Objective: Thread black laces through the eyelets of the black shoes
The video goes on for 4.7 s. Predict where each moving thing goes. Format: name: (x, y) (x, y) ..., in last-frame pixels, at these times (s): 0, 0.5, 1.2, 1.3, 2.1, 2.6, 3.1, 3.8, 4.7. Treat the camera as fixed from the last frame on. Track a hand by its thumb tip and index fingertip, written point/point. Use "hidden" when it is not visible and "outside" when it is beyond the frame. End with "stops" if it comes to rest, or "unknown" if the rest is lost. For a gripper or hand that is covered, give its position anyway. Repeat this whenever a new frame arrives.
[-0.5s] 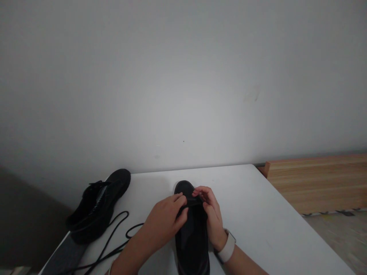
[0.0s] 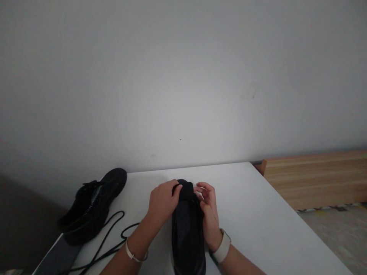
black leather shoe: (188, 228) (187, 228) (187, 228) (187, 228) (177, 228) (178, 224) (180, 225) (181, 225) (180, 217)
left hand: (179, 186)/(180, 191) (181, 185)/(177, 191) (173, 198)/(169, 197) (178, 213)/(173, 198) (167, 212)/(169, 198) (166, 213)/(168, 198) (165, 213)/(168, 198) (166, 212)/(168, 197) (165, 209)/(168, 198)
right hand: (201, 199)/(200, 186) (202, 199)/(199, 187) (200, 202)/(195, 191) (200, 202)/(194, 192) (194, 227)/(181, 233) (179, 238)/(170, 247) (174, 233)/(172, 236) (174, 226)/(173, 231) (159, 253)/(160, 245)

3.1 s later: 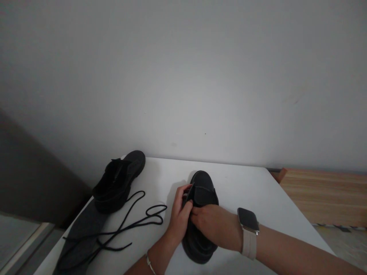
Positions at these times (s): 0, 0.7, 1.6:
right hand: (197, 220)/(193, 222) (196, 214)/(194, 218) (200, 235)/(196, 227)

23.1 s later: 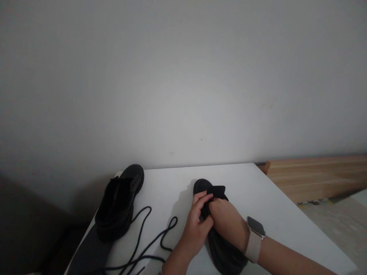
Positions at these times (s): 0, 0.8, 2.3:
black leather shoe: (218, 225) (220, 227) (224, 230)
right hand: (214, 209)/(208, 210) (239, 244)/(231, 257) (226, 226)/(218, 213)

